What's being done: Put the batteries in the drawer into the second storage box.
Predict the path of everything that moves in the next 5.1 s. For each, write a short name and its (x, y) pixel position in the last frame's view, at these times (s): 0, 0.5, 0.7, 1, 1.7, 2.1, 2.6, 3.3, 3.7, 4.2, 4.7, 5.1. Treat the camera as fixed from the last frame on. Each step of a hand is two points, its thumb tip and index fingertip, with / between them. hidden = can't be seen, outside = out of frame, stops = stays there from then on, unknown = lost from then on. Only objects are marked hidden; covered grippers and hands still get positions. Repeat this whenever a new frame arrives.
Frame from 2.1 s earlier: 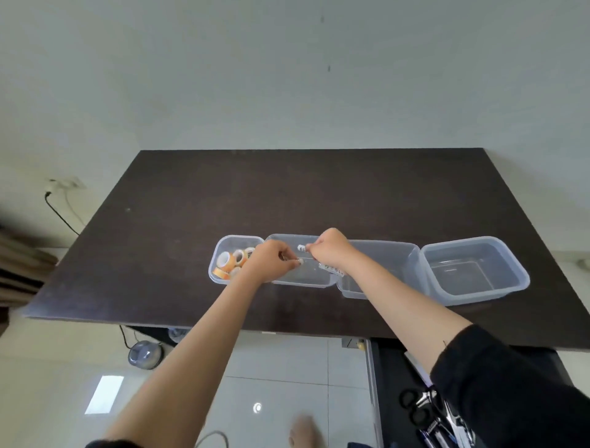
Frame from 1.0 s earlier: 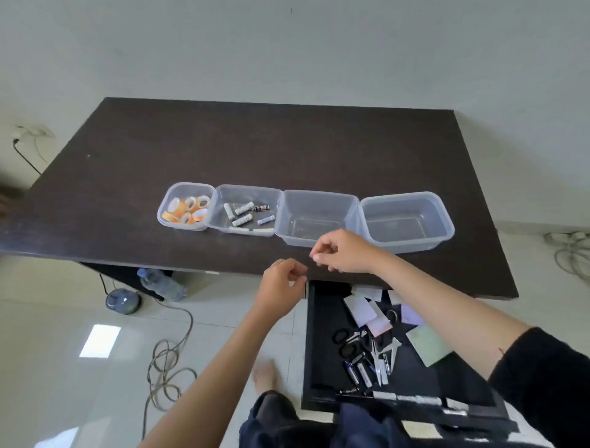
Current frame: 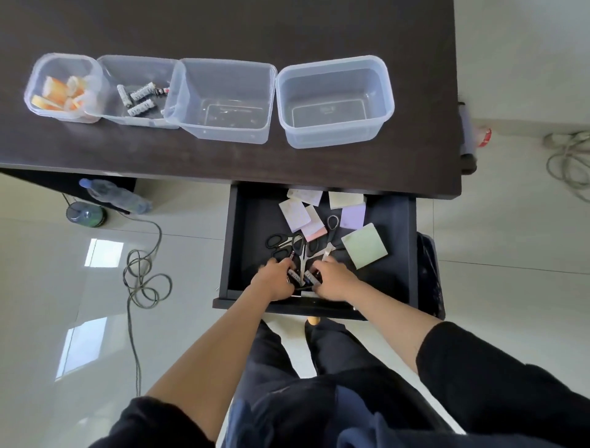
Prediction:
handful of blue and silver batteries: (293, 276) (291, 291) (290, 287) (275, 246) (111, 75) (131, 84) (130, 100) stops
handful of white and black batteries: (313, 278) (308, 291) (315, 291) (309, 254) (152, 96) (155, 83) (154, 108) stops
handful of black batteries: hidden hidden hidden hidden (268, 256) (268, 256) (268, 256) (289, 267) (291, 276) (294, 289) (292, 286) (278, 222)
handful of white batteries: (345, 297) (345, 297) (345, 297) (345, 297) (345, 297) (345, 297) (345, 297) (345, 297) (337, 297) (314, 296) (309, 294) (314, 282)
left hand: (289, 286)/(293, 268) (292, 295)/(290, 296) (288, 289)/(289, 291) (275, 250)/(275, 251) (104, 71)/(108, 84) (106, 80)/(125, 72) (153, 134)/(164, 128) (296, 275)/(300, 261) (289, 283)/(292, 264) (291, 292)/(301, 295) (290, 283)/(296, 285) (281, 226)/(281, 209)
right hand: (313, 288)/(312, 272) (298, 297)/(304, 296) (307, 299)/(312, 300) (296, 259)/(299, 261) (128, 93)/(133, 101) (127, 78)/(130, 72) (172, 126)/(169, 121) (355, 284)/(354, 274) (350, 295)/(344, 286) (320, 297)/(312, 293) (313, 297)/(315, 299) (319, 286)/(322, 288)

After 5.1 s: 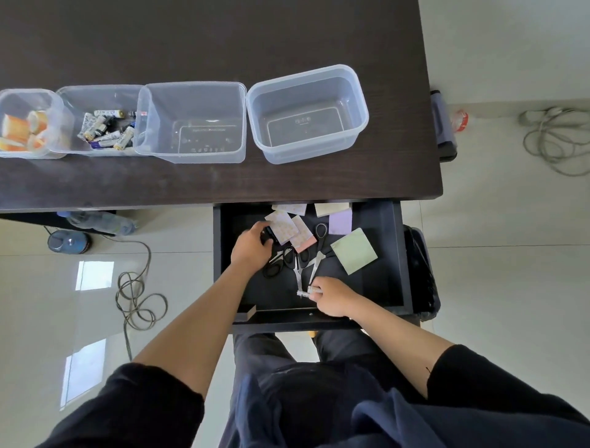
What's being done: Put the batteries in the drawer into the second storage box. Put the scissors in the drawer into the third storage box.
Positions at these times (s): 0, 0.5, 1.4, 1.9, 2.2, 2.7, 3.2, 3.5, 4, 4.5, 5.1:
green sticky note pad: (354, 250) (354, 250) (354, 250) (354, 250) (354, 250) (354, 250) (354, 250) (354, 250) (343, 301) (342, 288) (352, 299)
pale yellow sticky note pad: (332, 209) (332, 209) (332, 209) (332, 209) (332, 209) (332, 209) (332, 209) (325, 210) (320, 236) (325, 236) (325, 236)
light green note pad with pale patterned back: (289, 209) (289, 209) (289, 209) (289, 209) hidden hidden hidden (248, 209) (277, 239) (289, 253) (289, 253)
small lilac sticky note pad: (282, 226) (282, 226) (282, 226) (282, 226) (282, 226) (282, 226) (282, 226) (286, 225) (283, 265) (283, 294) (288, 299)
small pink-orange sticky note pad: (301, 236) (301, 236) (301, 236) (301, 236) (301, 236) (301, 236) (301, 236) (301, 236) (303, 271) (312, 291) (310, 292)
purple sticky note pad: (340, 223) (340, 223) (340, 223) (340, 223) (340, 223) (340, 223) (340, 223) (337, 214) (334, 242) (342, 241) (342, 241)
handful of black batteries: (266, 236) (268, 235) (262, 247) (188, 211) (103, 141) (103, 134) (117, 111) stops
handful of white batteries: (309, 292) (334, 277) (339, 276) (242, 226) (140, 147) (132, 131) stops
left hand: (269, 240)/(268, 222) (274, 243)/(268, 230) (267, 248)/(265, 245) (183, 208)/(191, 206) (83, 134)/(90, 129) (73, 125)/(81, 110) (229, 245)/(239, 231) (287, 230)/(278, 203) (292, 269)/(288, 234) (285, 307)/(282, 262) (281, 305)/(281, 288)
right hand: (314, 296)/(317, 298) (337, 279)/(339, 282) (340, 279)/(342, 285) (235, 230)/(234, 234) (112, 150)/(124, 151) (107, 116)/(105, 103) (262, 259)/(264, 248) (309, 237)/(324, 205) (313, 276)/(319, 240) (339, 292)/(341, 257) (319, 286)/(319, 276)

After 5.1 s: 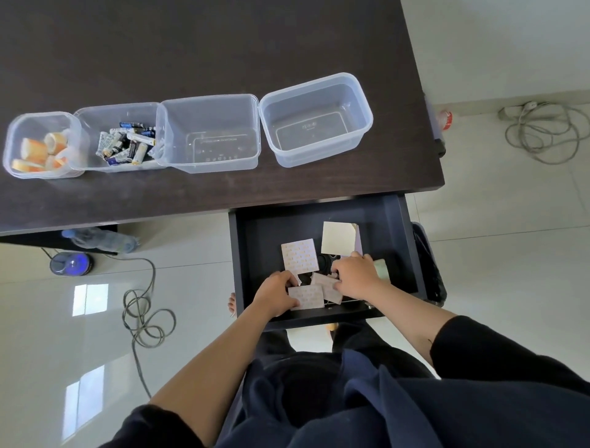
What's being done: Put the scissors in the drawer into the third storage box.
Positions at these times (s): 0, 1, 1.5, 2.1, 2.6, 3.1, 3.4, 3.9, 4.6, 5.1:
small lilac sticky note pad: (307, 297) (289, 238) stops
small pink-orange sticky note pad: (327, 287) (351, 249) (362, 245) (382, 236) stops
bunch of black-handled scissors: (297, 264) (297, 264) (299, 278) (307, 277) (314, 275) (316, 272) (322, 270) (300, 256) (216, 126) (222, 146)
black-handled scissors: (329, 252) (329, 252) (329, 252) (332, 276) (334, 274) (344, 257) (361, 258) (334, 239) (256, 176) (233, 138)
left hand: (299, 304)/(298, 287) (288, 270)/(265, 257) (310, 288)/(291, 266) (316, 279)/(300, 270) (328, 281)/(317, 276) (328, 287)/(313, 275) (324, 284)/(317, 276) (303, 277)/(296, 276) (204, 140)/(191, 132) (198, 160)/(177, 89)
right hand: (334, 282)/(333, 273) (350, 262)/(347, 260) (350, 271)/(319, 256) (364, 283)/(351, 275) (355, 275)/(348, 274) (356, 255)/(350, 253) (369, 259)/(361, 257) (338, 245)/(331, 237) (254, 188)/(252, 173) (226, 149)/(225, 133)

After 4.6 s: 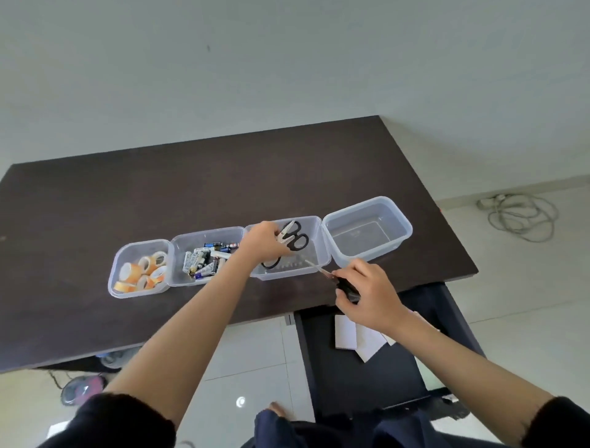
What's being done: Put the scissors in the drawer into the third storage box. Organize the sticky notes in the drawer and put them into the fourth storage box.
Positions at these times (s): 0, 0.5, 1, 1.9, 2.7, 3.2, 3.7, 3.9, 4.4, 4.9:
green sticky note pad: (430, 374) (430, 374) (430, 374) (430, 374) (434, 378) (427, 364) (380, 354) (375, 354) (359, 349) (362, 359)
pale yellow sticky note pad: (386, 322) (386, 322) (386, 322) (386, 322) (386, 322) (386, 322) (386, 322) (386, 322) (384, 323) (396, 337)
bunch of black-handled scissors: (288, 240) (287, 253) stops
black-handled scissors: (336, 279) (312, 249) (283, 244) (291, 249) stops
left hand: (288, 252)/(280, 248) (283, 269)/(262, 216) (277, 272)/(250, 220) (364, 352)/(364, 337) (386, 378)/(378, 367) (386, 372)/(379, 364) (380, 365)/(375, 357) (379, 372)/(367, 360) (370, 360)/(361, 364) (366, 374)/(359, 364)
right hand: (339, 289)/(334, 276) (313, 259)/(309, 247) (285, 249)/(286, 244) (386, 320)/(391, 324) (440, 371)/(422, 351) (427, 355)/(429, 354) (392, 356)/(395, 350) (388, 356)/(395, 352) (396, 325)/(389, 308) (399, 328)/(394, 318)

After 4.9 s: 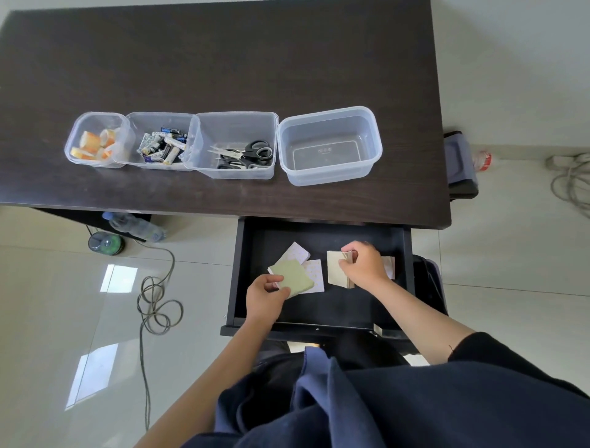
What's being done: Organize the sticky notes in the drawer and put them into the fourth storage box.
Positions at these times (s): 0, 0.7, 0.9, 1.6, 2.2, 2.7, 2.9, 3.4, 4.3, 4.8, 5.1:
green sticky note pad: (290, 277) (306, 279) (308, 284) (294, 291) (283, 307) (281, 311) (281, 312) (281, 312) (286, 296) (288, 289) (292, 289)
pale yellow sticky note pad: (340, 269) (320, 257) (311, 264) (297, 269) (278, 288) (277, 292) (277, 292) (278, 292) (281, 281) (283, 273) (287, 272)
light green note pad with pale patterned back: (313, 276) (313, 276) (313, 276) (313, 276) (313, 276) (309, 294) (304, 302) (303, 293) (288, 267) (286, 251) (292, 251)
left hand: (286, 290)/(283, 280) (297, 289)/(293, 268) (295, 289)/(293, 268) (280, 278)/(277, 262) (267, 304)/(267, 284) (266, 308)/(266, 287) (265, 308)/(266, 288) (266, 308)/(266, 288) (274, 295)/(269, 272) (271, 291)/(269, 266) (275, 288)/(274, 263)
right hand: (343, 261)/(343, 251) (326, 269)/(334, 246) (319, 274)/(318, 252) (303, 281)/(307, 256) (308, 277)/(322, 250) (316, 300)/(322, 279) (317, 306)/(316, 296) (305, 302)/(311, 294) (300, 281)/(295, 275) (307, 259)/(299, 254) (305, 248)/(312, 243)

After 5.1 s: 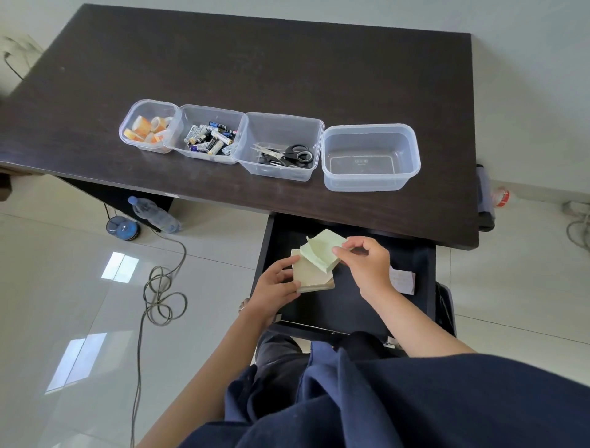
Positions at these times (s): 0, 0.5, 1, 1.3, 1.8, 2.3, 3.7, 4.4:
pale yellow sticky note pad: (310, 272) (316, 272) (321, 268) (320, 270) (307, 288) (290, 298) (312, 281) (325, 278)
light green note pad with pale patterned back: (324, 250) (330, 259) (324, 260) (323, 262) (305, 278) (289, 290) (306, 275) (324, 273)
small lilac sticky note pad: (323, 261) (323, 261) (323, 261) (323, 261) (323, 261) (312, 265) (326, 258) (340, 252)
left hand: (300, 285)/(302, 261) (309, 283)/(311, 261) (313, 277)/(308, 259) (313, 278)/(308, 251) (299, 293)/(289, 272) (282, 305)/(274, 280) (309, 287)/(300, 263) (318, 281)/(314, 253)
right hand: (334, 249)/(343, 245) (342, 253)/(344, 242) (333, 256)/(339, 260) (333, 257)/(341, 262) (314, 278)/(323, 279) (313, 282)/(322, 251) (317, 269)/(326, 255) (325, 267)/(332, 242)

